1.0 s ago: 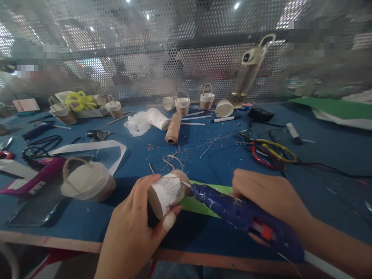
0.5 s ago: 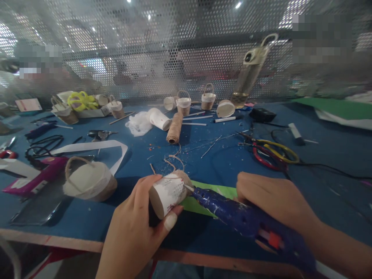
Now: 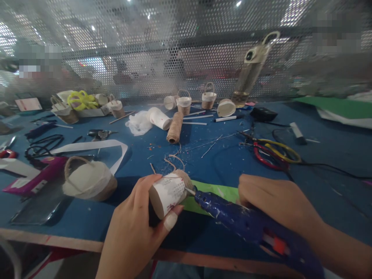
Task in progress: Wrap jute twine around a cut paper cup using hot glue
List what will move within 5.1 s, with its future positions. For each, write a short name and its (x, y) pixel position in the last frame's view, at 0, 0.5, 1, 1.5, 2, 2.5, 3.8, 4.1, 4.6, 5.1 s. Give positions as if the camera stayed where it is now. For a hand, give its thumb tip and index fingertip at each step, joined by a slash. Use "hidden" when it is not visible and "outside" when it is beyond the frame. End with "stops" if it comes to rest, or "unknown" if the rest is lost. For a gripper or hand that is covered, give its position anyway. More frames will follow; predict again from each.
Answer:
right hand: (231, 203)/(244, 210) (241, 207)/(252, 219) (239, 213)/(251, 218) (243, 196)/(248, 219) (245, 200)/(247, 221) (242, 196)/(250, 216) (239, 199)/(250, 214) (240, 199)/(248, 215) (239, 213)/(248, 215) (242, 203)/(248, 214)

